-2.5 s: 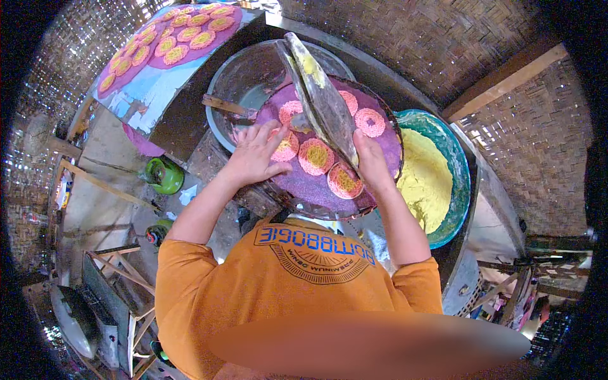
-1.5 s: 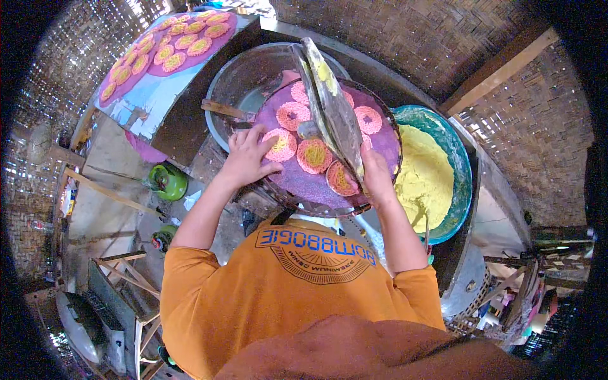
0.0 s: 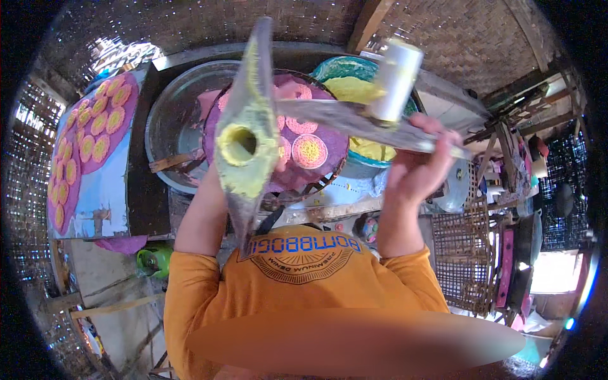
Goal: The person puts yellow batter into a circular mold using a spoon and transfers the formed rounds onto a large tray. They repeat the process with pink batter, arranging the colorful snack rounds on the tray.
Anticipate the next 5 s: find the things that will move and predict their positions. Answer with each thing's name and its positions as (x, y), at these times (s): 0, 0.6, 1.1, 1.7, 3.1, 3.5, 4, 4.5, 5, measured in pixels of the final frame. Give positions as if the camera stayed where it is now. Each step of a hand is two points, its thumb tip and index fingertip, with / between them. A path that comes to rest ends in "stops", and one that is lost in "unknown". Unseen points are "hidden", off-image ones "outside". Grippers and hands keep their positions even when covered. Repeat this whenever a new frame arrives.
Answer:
yellow-stained wooden press base with metal barrel: (241, 143) (137, 210) (152, 233) (125, 290) (326, 149) (281, 145) (312, 145) (277, 146) (301, 146)
yellow-stained wooden press handle with white plunger: (378, 128) (164, 151) (154, 168) (116, 253) hidden (296, 183) (305, 191) (302, 182) (297, 190)
wooden spatula with yellow batter: hidden (387, 154) (386, 118) (340, 101) (414, 108) (413, 119) (400, 126) (382, 98) (389, 116)
left hand: (256, 132)/(274, 104) (121, 213)/(127, 193) (128, 225)/(133, 202) (123, 304)/(103, 261) (339, 145)/(327, 125) (293, 136)/(276, 120) (315, 142)/(300, 125) (291, 139)/(279, 111) (306, 143)/(285, 121)
right hand: (445, 135)/(449, 132) (387, 155)/(392, 151) (401, 125)/(397, 121) (346, 104)/(341, 101) (399, 120)/(395, 107) (423, 116)/(429, 112) (382, 137)/(382, 130) (396, 102)/(404, 95) (395, 121)/(397, 111)

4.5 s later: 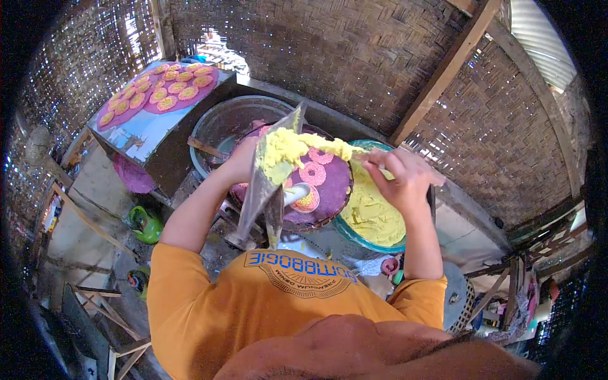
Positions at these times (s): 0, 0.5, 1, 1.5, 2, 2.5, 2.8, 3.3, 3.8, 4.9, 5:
yellow-stained wooden press base with metal barrel: (272, 166) (288, 174) (291, 173) (322, 157) (324, 159) (328, 158) (325, 159) (251, 108) (213, 162) (233, 160) (233, 158)
yellow-stained wooden press handle with white plunger: (275, 204) (268, 206) (300, 201) (332, 196) (333, 199) (335, 200) (330, 205) (321, 169) (371, 169) (266, 124) (263, 121)
wooden spatula with yellow batter: (359, 154) (359, 172) (358, 178) (368, 187) (373, 190) (375, 186) (381, 180) (378, 232) stops
left hand: (283, 165)/(286, 143) (292, 173)/(286, 151) (299, 172)/(298, 153) (329, 161)/(331, 145) (330, 160)/(332, 145) (336, 165)/(338, 151) (331, 168)/(337, 148) (280, 113)/(287, 105) (240, 143)/(247, 131) (239, 170)/(238, 151) (241, 168)/(240, 149)
right hand: (374, 165)/(381, 158) (365, 178)/(370, 170) (341, 178)/(342, 175) (366, 196)/(370, 191) (369, 191)/(378, 190) (371, 189)/(379, 186) (381, 186)/(389, 184) (386, 205)/(391, 186) (395, 196)/(351, 169) (259, 158)/(268, 111) (257, 159)/(263, 111)

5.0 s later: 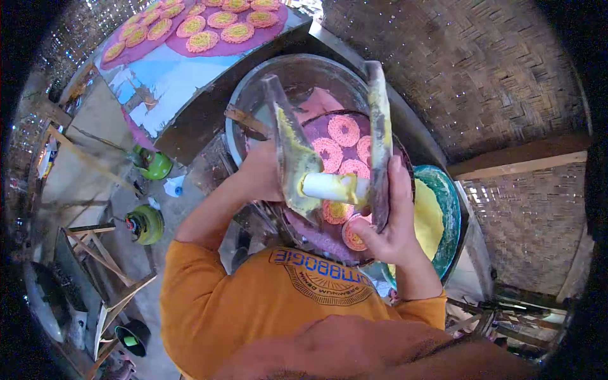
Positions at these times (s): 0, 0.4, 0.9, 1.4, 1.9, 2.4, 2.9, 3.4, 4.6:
yellow-stained wooden press base with metal barrel: (297, 174) (338, 161) (336, 186) (338, 177) (349, 145) (342, 141) (369, 142) (377, 166) (399, 196)
yellow-stained wooden press handle with white plunger: (380, 174) (388, 158) (408, 172) (386, 159) (391, 131) (374, 127) (403, 132) (401, 158) (418, 194)
left hand: (306, 193)/(312, 163) (343, 180)/(349, 155) (302, 140)/(374, 69) (310, 77)/(355, 67) (301, 44)/(347, 45) (296, 51)/(330, 52) (342, 37)/(375, 42) (348, 70)/(374, 81) (387, 104)/(404, 118)
right hand: (349, 226)/(387, 159) (340, 220)/(376, 163) (413, 226)/(367, 194) (424, 210)/(373, 195) (421, 172)/(385, 159) (403, 165)/(375, 159) (426, 177)/(397, 164) (420, 193)/(394, 190) (431, 223)/(408, 232)

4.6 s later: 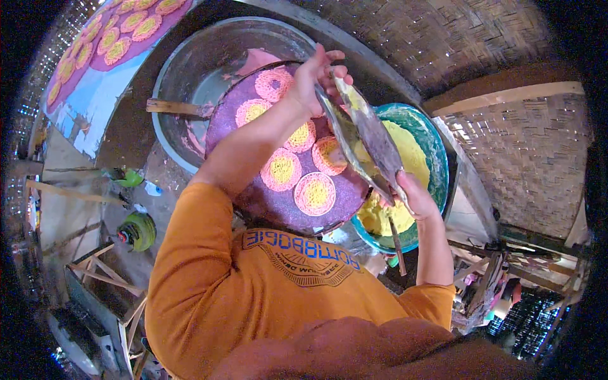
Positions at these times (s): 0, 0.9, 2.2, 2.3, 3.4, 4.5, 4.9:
yellow-stained wooden press base with metal barrel: (353, 144) (367, 112) (319, 62) (312, 63) (272, 91) (277, 119) (378, 228)
yellow-stained wooden press handle with white plunger: (376, 138) (387, 103) (336, 57) (331, 55) (296, 79) (295, 107) (398, 228)
left hand: (313, 42)/(341, 53) (316, 17)/(352, 28) outside outside outside (115, 61)/(181, 15) (260, 223)/(272, 167)
right hand: (400, 170)/(378, 184) (411, 124)/(391, 137) (367, 78)/(352, 94) (361, 73)/(345, 92) (333, 90)/(309, 114) (335, 145)/(325, 150) (379, 283)/(377, 247)

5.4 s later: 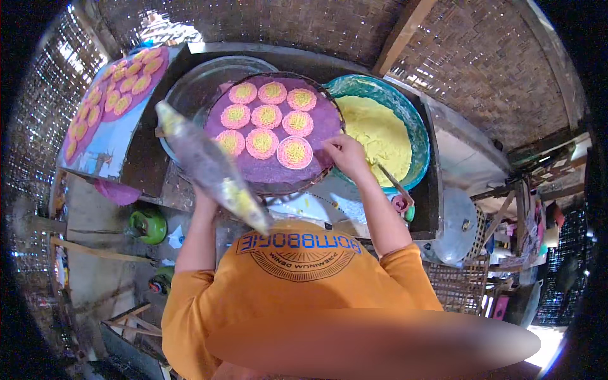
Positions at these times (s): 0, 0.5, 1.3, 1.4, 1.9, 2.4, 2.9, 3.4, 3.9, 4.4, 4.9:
yellow-stained wooden press base with metal barrel: (204, 173) (158, 217) (159, 208) (159, 208) (162, 207) (164, 207) (170, 206) (224, 174) (340, 228) (328, 207) (328, 205)
yellow-stained wooden press handle with white plunger: (207, 164) (143, 214) (146, 203) (146, 203) (150, 203) (152, 204) (156, 205) (225, 162) (344, 220) (337, 206) (338, 202)
thin white ring mold: (295, 153) (295, 154) (325, 143) stops
pink-stained wooden batter press: (220, 192) (220, 192) (220, 192) (220, 192) (220, 192) (220, 192) (220, 192) (219, 191) (219, 190) (196, 212) (283, 144)
left hand: (226, 168)/(210, 152) (174, 192)/(158, 185) (174, 185)/(159, 179) (172, 185)/(157, 179) (178, 184)/(164, 178) (180, 184)/(168, 178) (181, 188)/(170, 182) (229, 173)/(216, 157) (212, 205)/(203, 199) (198, 211)/(196, 207) (281, 163)/(269, 135)
right hand: (322, 147)/(324, 146) (308, 143)/(315, 143) (342, 134)/(345, 135) (341, 135)/(344, 136) (340, 136)/(344, 137) (339, 135)/(343, 137) (337, 134)/(343, 134) (288, 196)/(279, 164) (371, 243)/(363, 217) (346, 225)/(352, 202) (328, 180)/(303, 184)

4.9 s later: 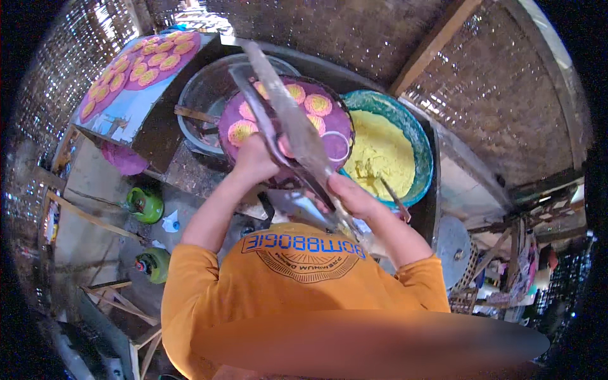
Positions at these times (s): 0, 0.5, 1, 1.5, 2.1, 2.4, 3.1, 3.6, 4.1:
yellow-stained wooden press base with metal barrel: (318, 211) (318, 211) (318, 211) (318, 211) (318, 211) (318, 211) (324, 209) (358, 226) (348, 172)
yellow-stained wooden press handle with white plunger: (331, 211) (331, 211) (331, 211) (331, 211) (331, 211) (331, 211) (332, 206) (367, 221) (363, 168)
pink-stained wooden batter press: (295, 138) (357, 124) (353, 130) (347, 120) (337, 123) (351, 99) (209, 199) (232, 181) (234, 177)
left hand: (290, 156)/(283, 129) (289, 44)/(328, 42) (290, 69)/(316, 66) (283, 63)/(307, 61) (269, 63)/(295, 64) (304, 61)/(324, 62) (203, 200)/(199, 199) (242, 185)/(229, 186) (272, 84)/(305, 93)
right hand: (332, 176)/(307, 179) (397, 148)/(374, 166) (386, 143)/(380, 166) (378, 135)/(378, 153) (365, 142)/(366, 156) (369, 135)/(364, 138) (330, 225)/(346, 214) (386, 231)/(378, 241) (388, 182)/(360, 194)

